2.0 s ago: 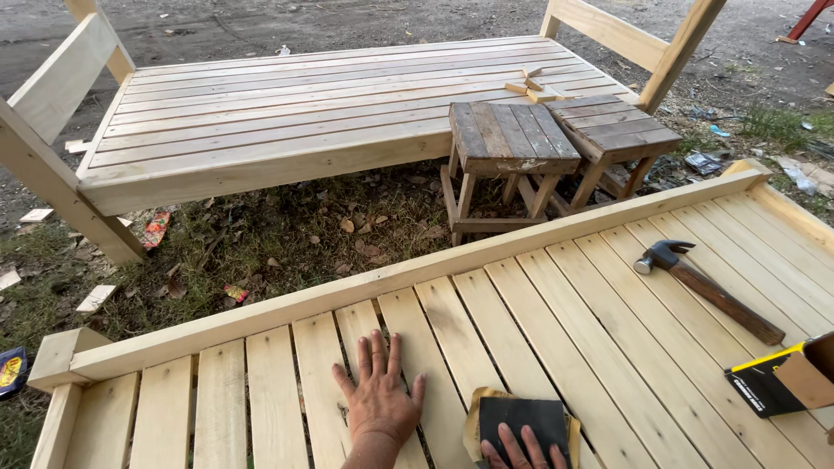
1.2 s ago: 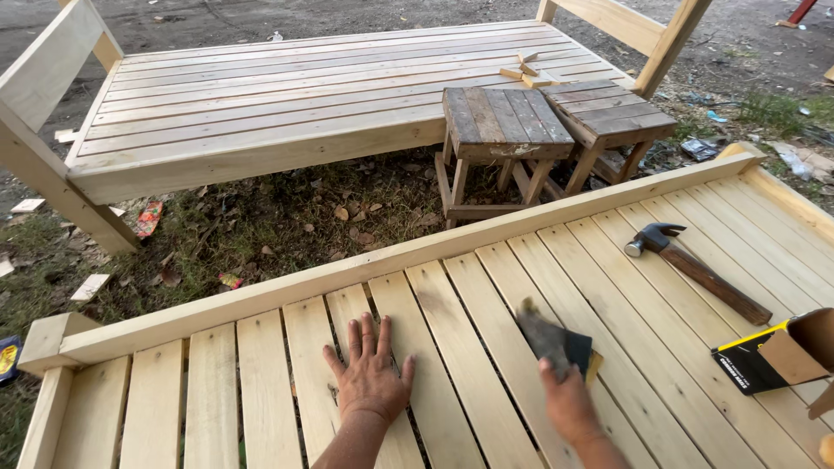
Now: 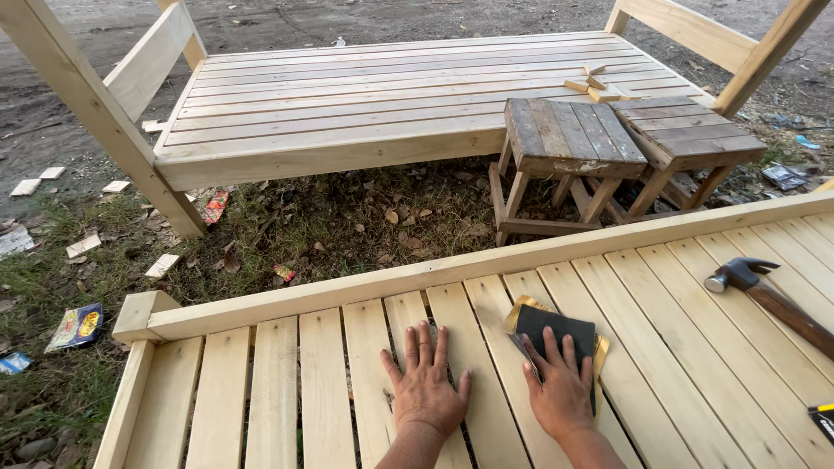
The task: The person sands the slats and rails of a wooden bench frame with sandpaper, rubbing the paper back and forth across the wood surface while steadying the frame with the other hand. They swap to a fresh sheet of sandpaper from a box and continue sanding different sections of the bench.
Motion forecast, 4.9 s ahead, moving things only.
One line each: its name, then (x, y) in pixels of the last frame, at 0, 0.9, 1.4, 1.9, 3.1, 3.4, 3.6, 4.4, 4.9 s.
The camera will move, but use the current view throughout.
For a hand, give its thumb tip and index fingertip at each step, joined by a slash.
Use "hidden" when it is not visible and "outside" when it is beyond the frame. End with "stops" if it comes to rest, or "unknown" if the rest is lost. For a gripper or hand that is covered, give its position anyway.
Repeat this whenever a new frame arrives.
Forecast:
large worn black sandpaper sheet with yellow backing: (556, 344) (523, 317) (502, 312) (396, 276) (476, 318) (553, 388) (538, 323) (521, 316) (502, 334)
small dark square sandpaper sheet: (556, 341) (523, 310) (502, 310) (397, 276) (478, 317) (557, 388) (540, 322) (522, 314) (512, 328)
left hand: (466, 373)/(439, 328) (376, 342)/(352, 306) (366, 344)/(345, 309) (365, 341)/(343, 309) (365, 341)/(347, 306) (367, 342)/(346, 306) (367, 342)/(347, 305) (382, 348)/(353, 308) (380, 343)/(350, 308)
right hand: (527, 379)/(526, 351) (482, 305)/(496, 285) (503, 340)/(479, 305) (393, 294)/(370, 272) (484, 349)/(457, 319) (540, 408)/(526, 365) (509, 355)/(510, 315) (505, 344)/(501, 310) (489, 357)/(497, 345)

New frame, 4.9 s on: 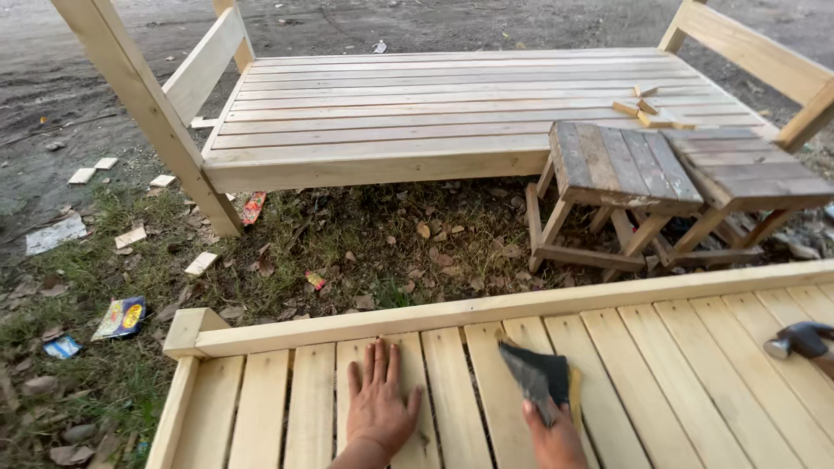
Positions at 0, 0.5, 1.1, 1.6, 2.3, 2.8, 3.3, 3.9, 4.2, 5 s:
large worn black sandpaper sheet with yellow backing: (540, 378) (488, 376) (446, 301) (388, 299) (470, 296) (471, 294) (468, 296) (495, 293) (349, 305) (297, 382)
small dark square sandpaper sheet: (550, 373) (506, 340) (447, 297) (385, 299) (467, 290) (473, 289) (469, 290) (495, 287) (348, 301) (298, 370)
left hand: (419, 385)/(390, 343) (477, 357)/(495, 341) (450, 328)/(463, 299) (402, 322)/(408, 303) (463, 336)/(485, 298) (470, 323)/(487, 292) (471, 326)/(486, 294) (501, 321)/(516, 288) (353, 339)/(365, 303) (308, 413)/(326, 369)
right hand: (524, 402)/(532, 388) (518, 357)/(509, 349) (485, 393)/(497, 357) (485, 389)/(495, 353) (484, 391)/(496, 356) (483, 392)/(496, 356) (483, 394)/(496, 358) (486, 401)/(499, 373) (482, 384)/(493, 347) (501, 408)/(505, 372)

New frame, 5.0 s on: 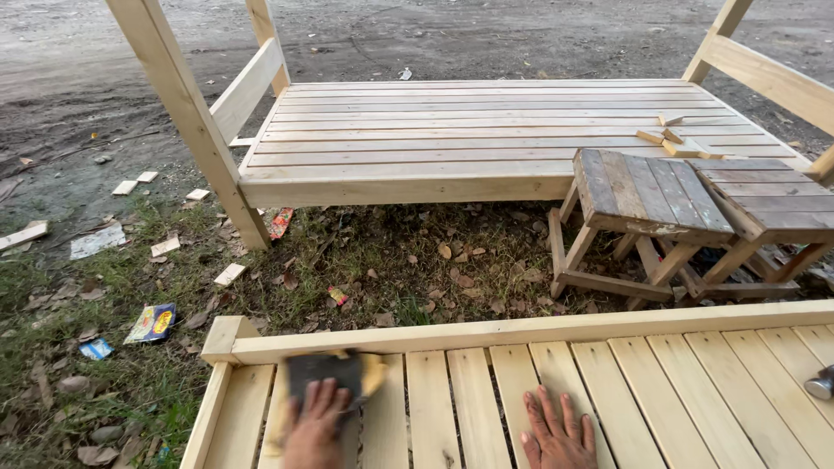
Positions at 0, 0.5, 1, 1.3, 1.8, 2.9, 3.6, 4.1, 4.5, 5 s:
large worn black sandpaper sheet with yellow backing: (323, 395) (359, 386) (338, 388) (376, 395) (339, 392) (537, 380) (584, 415) (581, 419) (611, 376) (581, 445)
small dark square sandpaper sheet: (325, 383) (362, 377) (337, 378) (376, 386) (336, 383) hidden hidden hidden hidden (591, 450)
left hand: (333, 427)/(352, 384) (361, 419)/(384, 380) (339, 417)/(360, 375) (379, 418)/(395, 380) (341, 417)/(362, 370) (550, 380)/(547, 377) (573, 422)/(585, 403) (559, 405)/(556, 378) (501, 379)/(508, 354) (487, 391)/(488, 364)
right hand: (526, 434)/(530, 397) (524, 437)/(531, 398) (526, 439)/(532, 397) (524, 436)/(532, 397) (524, 434)/(531, 395) (567, 404)/(584, 375) (639, 408)/(611, 400) (627, 415)/(611, 402) (613, 413)/(622, 394) (562, 420)/(563, 408)

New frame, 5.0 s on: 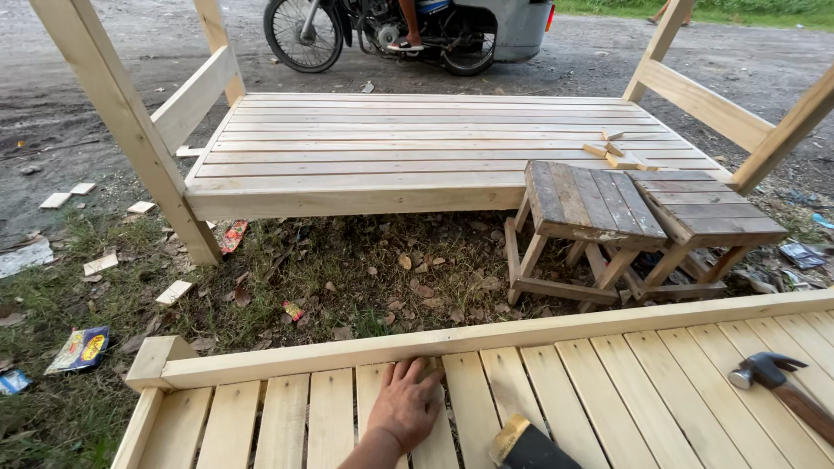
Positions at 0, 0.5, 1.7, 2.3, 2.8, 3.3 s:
large worn black sandpaper sheet with yellow backing: (532, 448) (532, 414) (579, 430) (634, 436) (650, 436) (669, 430)
small dark square sandpaper sheet: (541, 453) (537, 418) (584, 434) hidden hidden (533, 408)
left hand: (435, 400)/(438, 373) (440, 398)/(439, 367) (443, 400)/(444, 367) (540, 403)/(522, 368) (540, 402)/(537, 409) (518, 391)/(518, 382)
right hand: (513, 425)/(514, 413) (502, 403)/(499, 394) (533, 414)/(541, 383) (665, 424)/(629, 402) (715, 448)/(669, 428) (707, 443)/(667, 421)

